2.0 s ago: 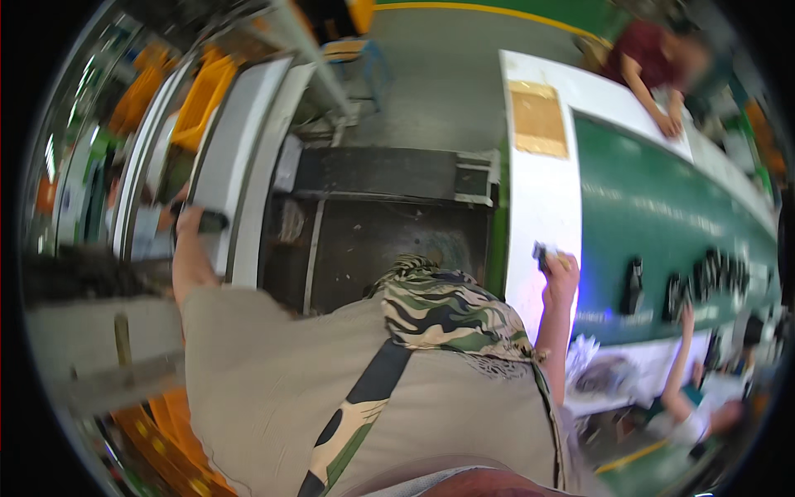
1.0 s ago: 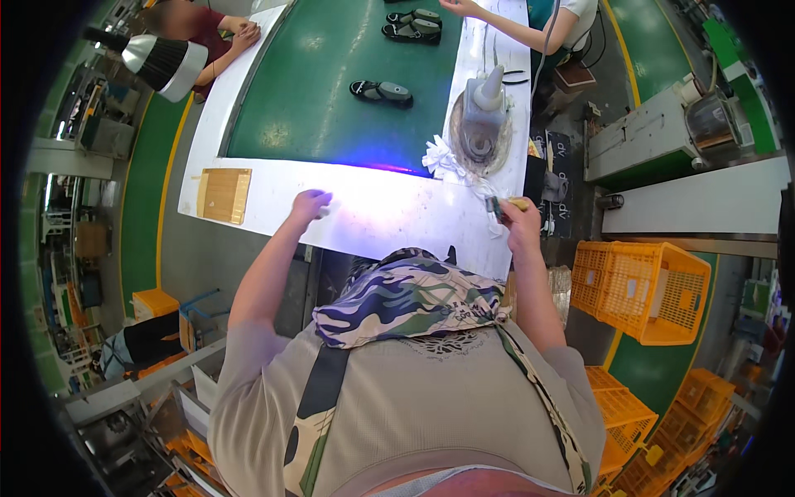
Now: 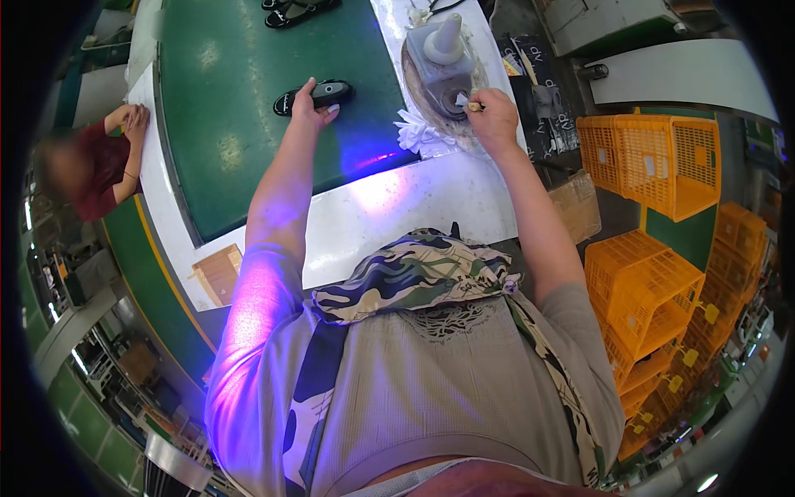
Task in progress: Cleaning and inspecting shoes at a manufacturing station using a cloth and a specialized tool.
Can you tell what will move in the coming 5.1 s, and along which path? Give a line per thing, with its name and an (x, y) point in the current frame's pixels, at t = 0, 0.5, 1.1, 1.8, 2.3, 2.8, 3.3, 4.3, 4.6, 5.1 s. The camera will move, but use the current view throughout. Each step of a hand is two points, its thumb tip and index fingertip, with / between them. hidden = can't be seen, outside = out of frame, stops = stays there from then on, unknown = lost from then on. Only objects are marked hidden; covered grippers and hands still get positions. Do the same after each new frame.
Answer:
small cloth-wrapped brush tool: (468, 104) (446, 105) (474, 107) (354, 122) (297, 164) (255, 209) (234, 220) (247, 216) (268, 241) (304, 258)
glossy black wedge shoe: (314, 97) (305, 116) (318, 136) (319, 269) (317, 298) (275, 282) (259, 256) (283, 297) (285, 286) (316, 277)
left hand: (315, 79)/(323, 88) (317, 118)/(322, 114) (316, 141)/(320, 116) (311, 223)/(295, 223) (314, 250)/(285, 262) (266, 244)/(237, 257) (267, 251)/(239, 239) (280, 289)/(284, 240) (267, 271)/(284, 240) (285, 261)/(303, 238)
right hand: (470, 105)/(475, 102) (465, 107)/(462, 103) (477, 107)/(477, 105) (366, 129)/(381, 101) (304, 167)/(312, 142) (262, 210)/(260, 187) (242, 221)/(236, 199) (253, 213)/(250, 198) (274, 241)/(272, 226) (316, 260)/(315, 242)

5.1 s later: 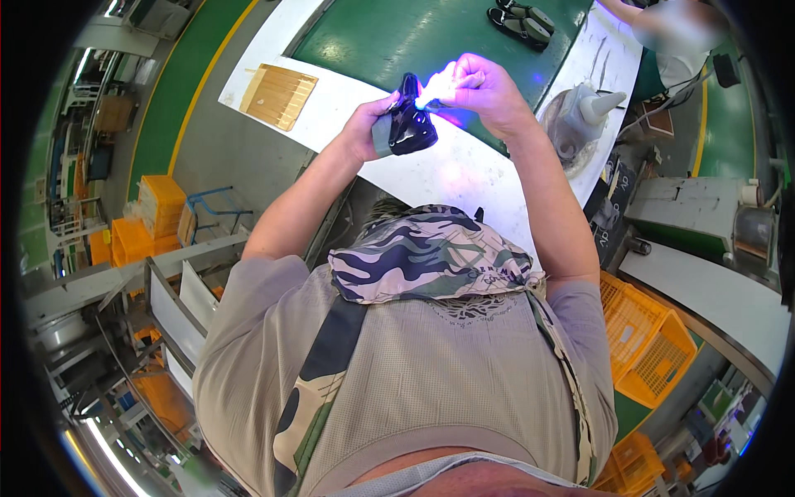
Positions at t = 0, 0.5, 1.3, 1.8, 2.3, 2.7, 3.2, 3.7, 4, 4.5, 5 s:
small cloth-wrapped brush tool: (442, 87) (467, 104) (472, 109) (484, 109) (427, 119) (420, 121) (482, 141) (556, 206) (555, 241) (561, 209) (568, 156)
glossy black wedge shoe: (406, 121) (422, 131) (414, 138) (342, 156) (153, 324) (218, 384) hidden hidden hidden hidden hidden
glossy black wedge shoe: (518, 29) (518, 29) (518, 29) (518, 29) (518, 29) (518, 29) (518, 29) (518, 29) (518, 29) (502, 46) (467, 29)
left hand: (394, 92)/(420, 97) (410, 112)/(436, 119) (407, 120)/(443, 117) (316, 163)/(340, 133) (149, 323)/(155, 321) (205, 383)/(205, 386) (202, 205)/(190, 207) (472, 50)/(455, 60) (526, 34)/(510, 51) (498, 60)/(499, 58) (469, 61)/(475, 37)
right hand: (447, 97)/(464, 87) (472, 114)/(486, 101) (487, 115)/(499, 104) (490, 115)/(499, 107) (432, 117)/(436, 112) (427, 117)/(430, 109) (486, 137)/(494, 137) (558, 203)/(565, 206) (558, 238)/(563, 245) (566, 209)/(571, 216) (571, 158)/(577, 163)

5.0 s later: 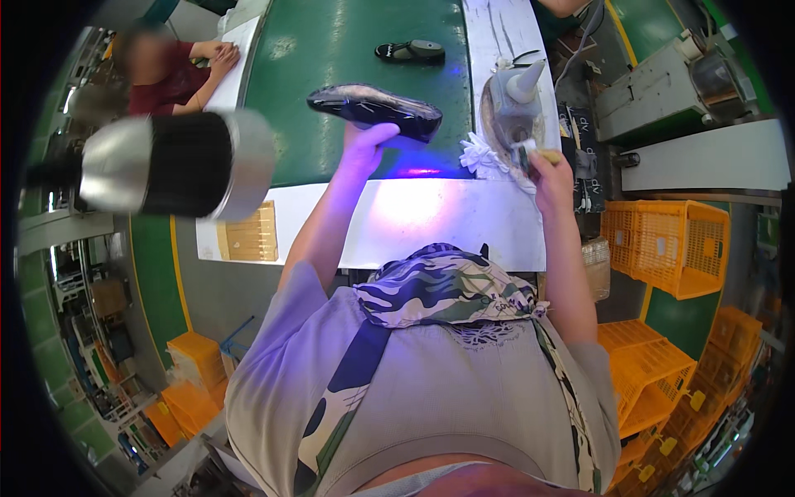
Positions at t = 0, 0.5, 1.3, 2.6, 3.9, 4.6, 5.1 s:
small cloth-wrapped brush tool: (528, 153) (386, 113) (398, 126) (396, 160) (465, 208) (425, 232) (368, 229)
glossy black wedge shoe: (376, 112) (344, 222) (369, 171) (365, 197) (441, 239) (403, 278) (270, 393)
left hand: (395, 129)/(385, 99) (354, 181)/(339, 159) (363, 162)/(358, 133) (363, 174)/(378, 163) (408, 215)/(438, 207) (377, 256)/(399, 238) (263, 381)/(256, 357)
right hand: (532, 154)/(539, 154) (393, 119)/(408, 106) (405, 131)/(419, 121) (401, 164)/(413, 154) (473, 211)/(486, 197) (436, 229)/(445, 213) (375, 228)/(376, 214)

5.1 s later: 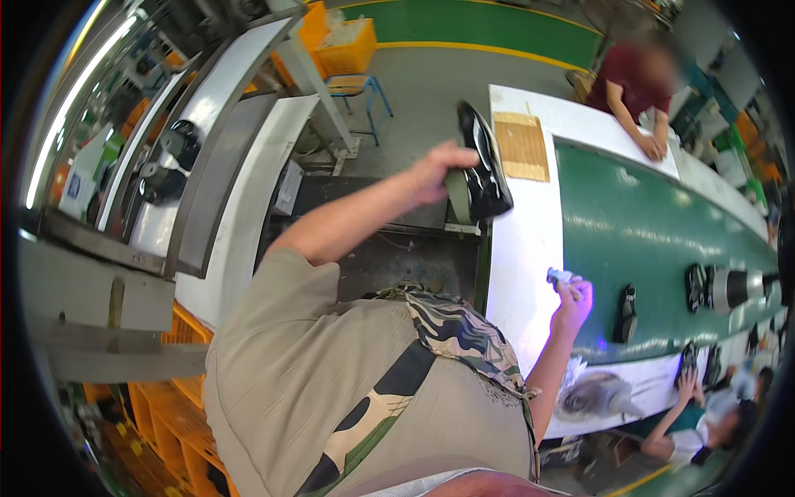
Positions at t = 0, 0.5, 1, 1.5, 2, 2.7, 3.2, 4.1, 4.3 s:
small cloth-wrapped brush tool: (560, 280) (534, 272) (545, 321) (556, 379) (515, 431) (569, 412) (631, 328) stops
glossy black wedge shoe: (479, 168) (222, 38) hidden hidden hidden hidden hidden hidden hidden
glossy black wedge shoe: (626, 313) (626, 313) (626, 313) (626, 313) (623, 312) (649, 312) (625, 327) (611, 316) (607, 315)
left hand: (474, 156)/(490, 155) (235, 23)/(230, 31) (228, 51)/(211, 54) (532, 160)/(524, 146) (625, 311)/(609, 307) (632, 302)/(638, 303) (599, 310)/(621, 310) (572, 301)/(598, 303) (572, 307)/(588, 308)
right hand: (560, 285)/(573, 288) (537, 277)/(548, 278) (546, 320)/(553, 320) (555, 379)/(559, 385) (516, 432)/(515, 439) (570, 410)/(570, 417) (629, 331)/(633, 338) stops

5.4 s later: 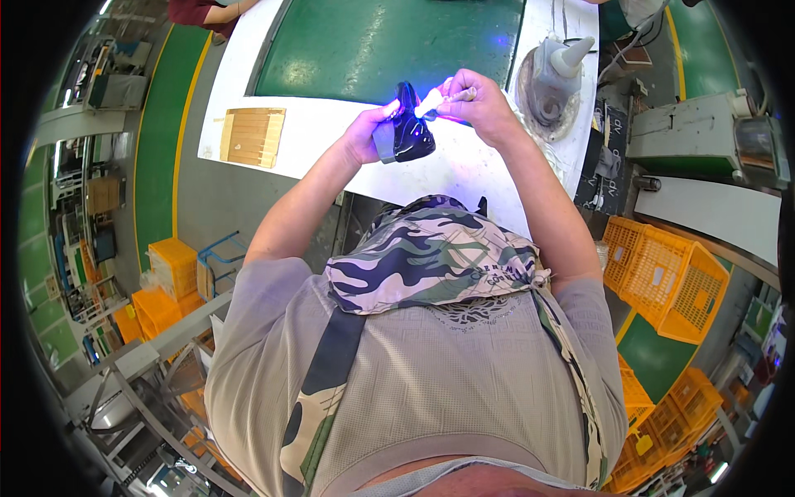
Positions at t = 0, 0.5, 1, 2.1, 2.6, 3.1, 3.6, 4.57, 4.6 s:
small cloth-wrapped brush tool: (435, 102) (462, 126) (471, 143) (461, 157) (405, 203) (387, 205) (437, 173) (546, 201) (548, 199)
glossy black wedge shoe: (404, 128) (438, 161) (452, 188) (329, 373) (233, 413) (289, 421) hidden hidden hidden
left hand: (396, 102)/(420, 109) (408, 132)/(439, 139) (414, 153)/(449, 156) (343, 219)/(363, 193) (225, 358)/(226, 357) (282, 422)/(284, 422) (236, 322)/(234, 328) outside/(460, 3) outside/(462, 2)
right hand: (441, 109)/(453, 99) (468, 132)/(483, 121) (478, 148)/(493, 136) (466, 163)/(470, 150) (405, 199)/(406, 187) (384, 204)/(381, 190) (441, 166)/(447, 164) (552, 199)/(557, 203) (551, 198)/(557, 202)

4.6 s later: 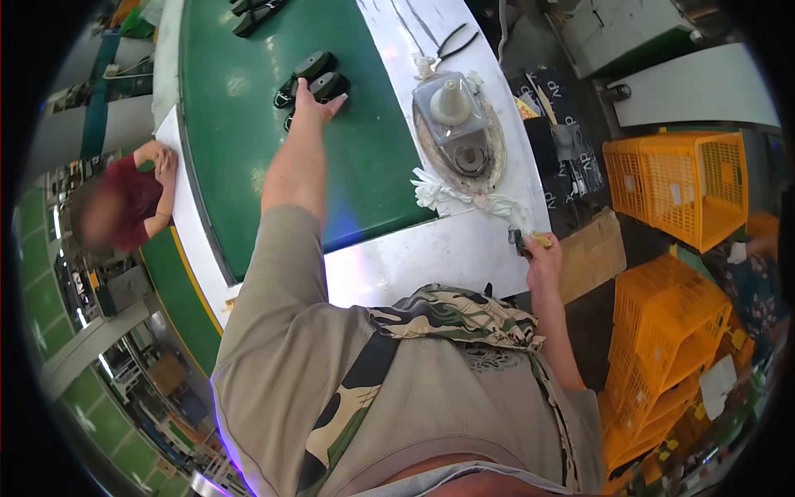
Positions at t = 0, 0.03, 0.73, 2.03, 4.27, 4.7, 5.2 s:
small cloth-wrapped brush tool: (523, 241) (524, 237) (506, 218) (488, 160) (301, 269) (287, 295) (290, 300)
glossy black wedge shoe: (318, 98) (321, 94) (339, 113) (325, 138) (328, 381) (317, 394) (305, 346)
left hand: (304, 77)/(321, 85) (306, 76)/(323, 82) (294, 148)/(300, 137) (349, 120)/(316, 116) (323, 327)/(297, 344) (315, 341)/(288, 359) (305, 314)/(280, 317)
right hand: (527, 235)/(535, 234) (527, 235)/(535, 233) (504, 213)/(510, 209) (495, 165)/(500, 162) (308, 271)/(307, 250) (293, 291)/(286, 279) (297, 298)/(291, 288)

